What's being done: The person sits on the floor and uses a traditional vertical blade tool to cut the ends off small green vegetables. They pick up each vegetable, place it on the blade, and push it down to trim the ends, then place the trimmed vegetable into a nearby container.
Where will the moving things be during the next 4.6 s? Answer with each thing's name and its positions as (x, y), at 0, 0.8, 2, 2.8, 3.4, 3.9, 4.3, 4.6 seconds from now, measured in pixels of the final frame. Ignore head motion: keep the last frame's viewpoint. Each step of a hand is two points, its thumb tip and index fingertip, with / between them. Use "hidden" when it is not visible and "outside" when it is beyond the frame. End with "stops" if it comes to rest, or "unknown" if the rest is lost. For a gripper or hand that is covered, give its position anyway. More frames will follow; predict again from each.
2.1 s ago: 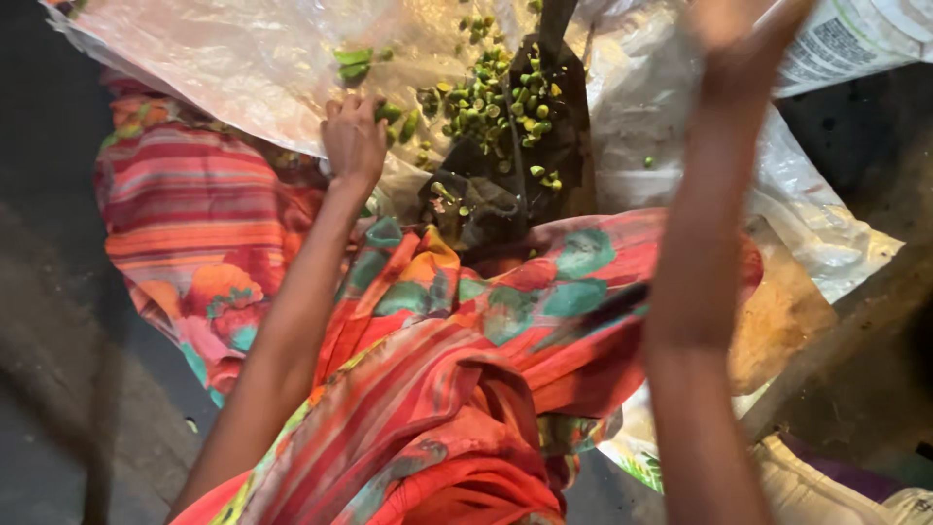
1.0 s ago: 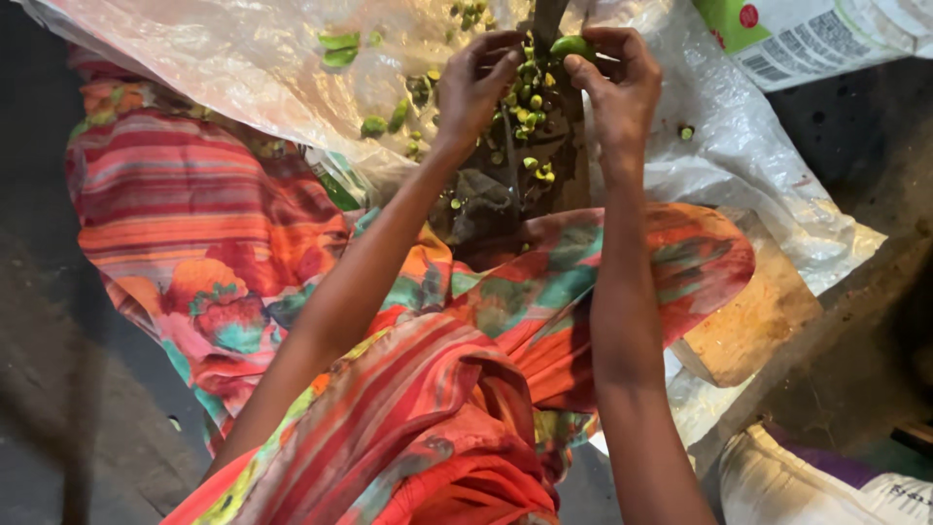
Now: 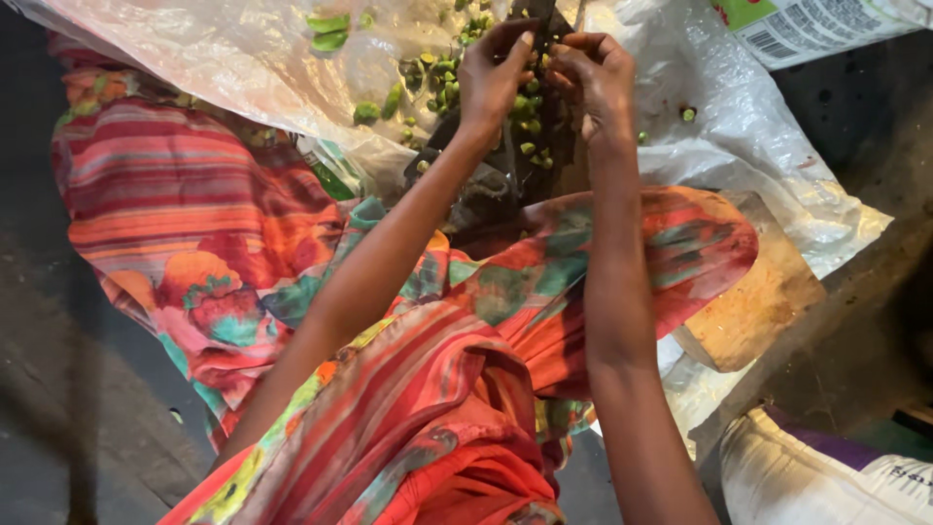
small green gourd: hidden hidden outside (557, 32) (573, 27) (596, 18) (562, 19) (565, 1)
left hand: (524, 35)/(529, 22) (486, 146)/(470, 119) outside (546, 32)/(537, 15) (559, 44)/(548, 28) (560, 87)/(552, 74) (543, 17)/outside (551, 0)/outside
right hand: (568, 45)/(579, 34) (608, 37)/(619, 28) outside (570, 26)/(570, 14) (579, 34)/(579, 14) (619, 18)/(615, 17) (581, 10)/(584, 1) (577, 3)/outside

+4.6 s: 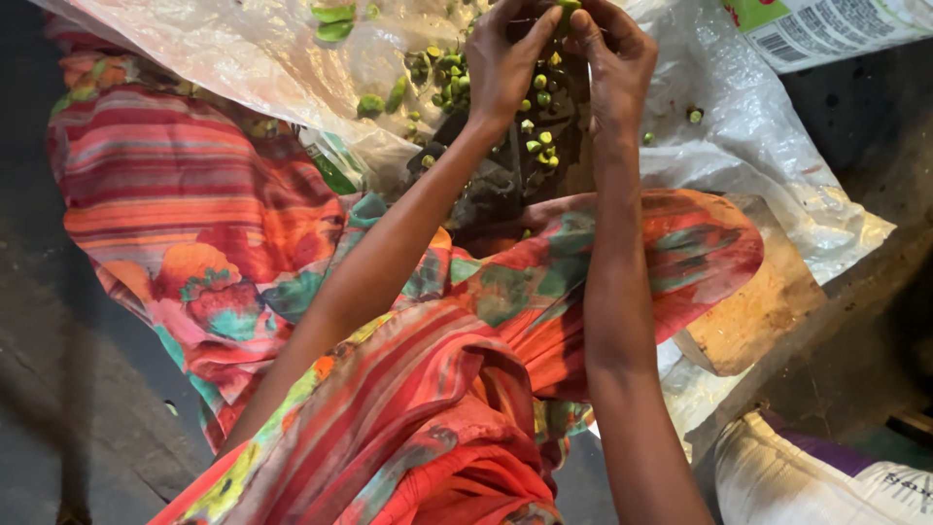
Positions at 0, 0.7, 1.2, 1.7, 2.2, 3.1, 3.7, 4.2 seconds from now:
small green gourd: (569, 9) hidden hidden (556, 21) (542, 36) (517, 63) hidden hidden
left hand: (555, 8)/outside (541, 6)/(538, 18) outside (516, 7)/(533, 15) outside/(522, 28) (487, 15)/outside (543, 4)/(545, 7) (529, 1)/(531, 13)
right hand: (580, 11)/outside (581, 3)/(578, 14) outside (569, 16)/(561, 6) outside (543, 49)/(540, 48) (583, 9)/outside outside

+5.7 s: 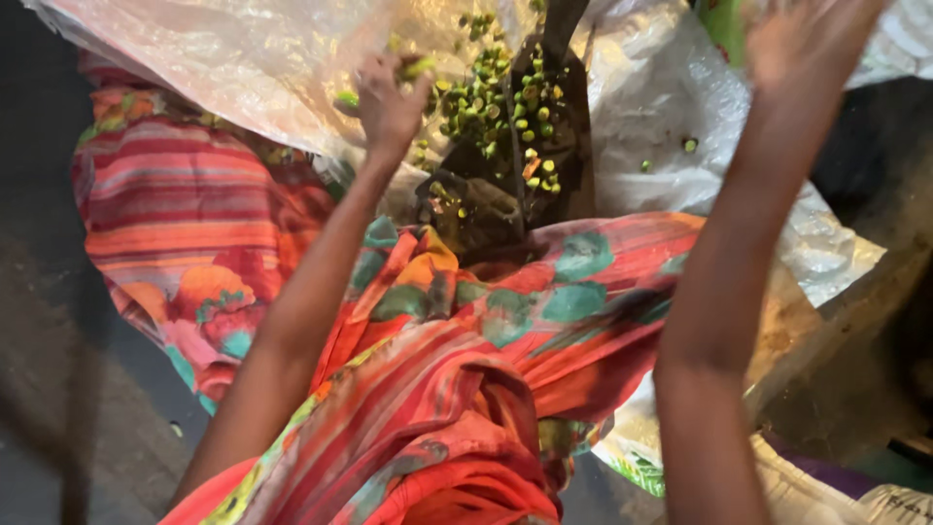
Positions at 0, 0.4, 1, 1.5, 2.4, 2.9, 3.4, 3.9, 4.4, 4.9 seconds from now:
small green gourd: (417, 67) (499, 91) (591, 62) hidden hidden (590, 40) (586, 41) (583, 42) (573, 43) (566, 44)
small green gourd: (347, 99) (376, 69) stops
left hand: (424, 74)/(414, 60) (500, 105)/(502, 100) (498, 79)/(501, 74) (565, 25)/(564, 31) (545, 29)/(538, 33) (542, 42)/(544, 31) (550, 41)/(542, 32) (571, 41)/(565, 29) (563, 31)/(546, 34) (545, 32)/(549, 32)
right hand: outside (584, 127)/(598, 108) (605, 76)/(600, 44) (590, 38)/(595, 37) (582, 39)/(582, 39) (605, 31)/(613, 18) (596, 35)/(605, 26) (591, 42)/(592, 26) (607, 28)/(620, 26) (589, 23)/(575, 37)

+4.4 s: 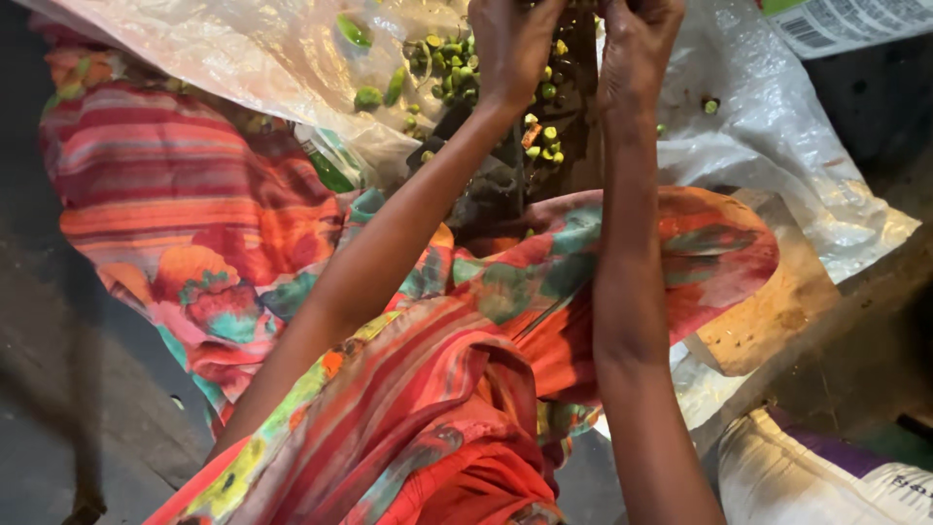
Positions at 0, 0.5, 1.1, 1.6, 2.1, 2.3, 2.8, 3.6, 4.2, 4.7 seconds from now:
small green gourd: (569, 1) (561, 3) (560, 4) outside (566, 1) (567, 2) (588, 96) hidden hidden hidden
slender green gourd: (395, 85) (395, 85) (395, 85) (395, 85) (395, 85) (395, 85) (395, 85) (447, 88) (596, 39) hidden
left hand: outside outside outside outside outside outside (569, 74)/(563, 57) (465, 89)/(460, 72) (530, 34)/(541, 38) outside
right hand: outside outside outside (572, 2)/outside outside outside (617, 61)/(597, 63) (776, 13)/(746, 3) (590, 49)/(600, 24) outside/(604, 0)

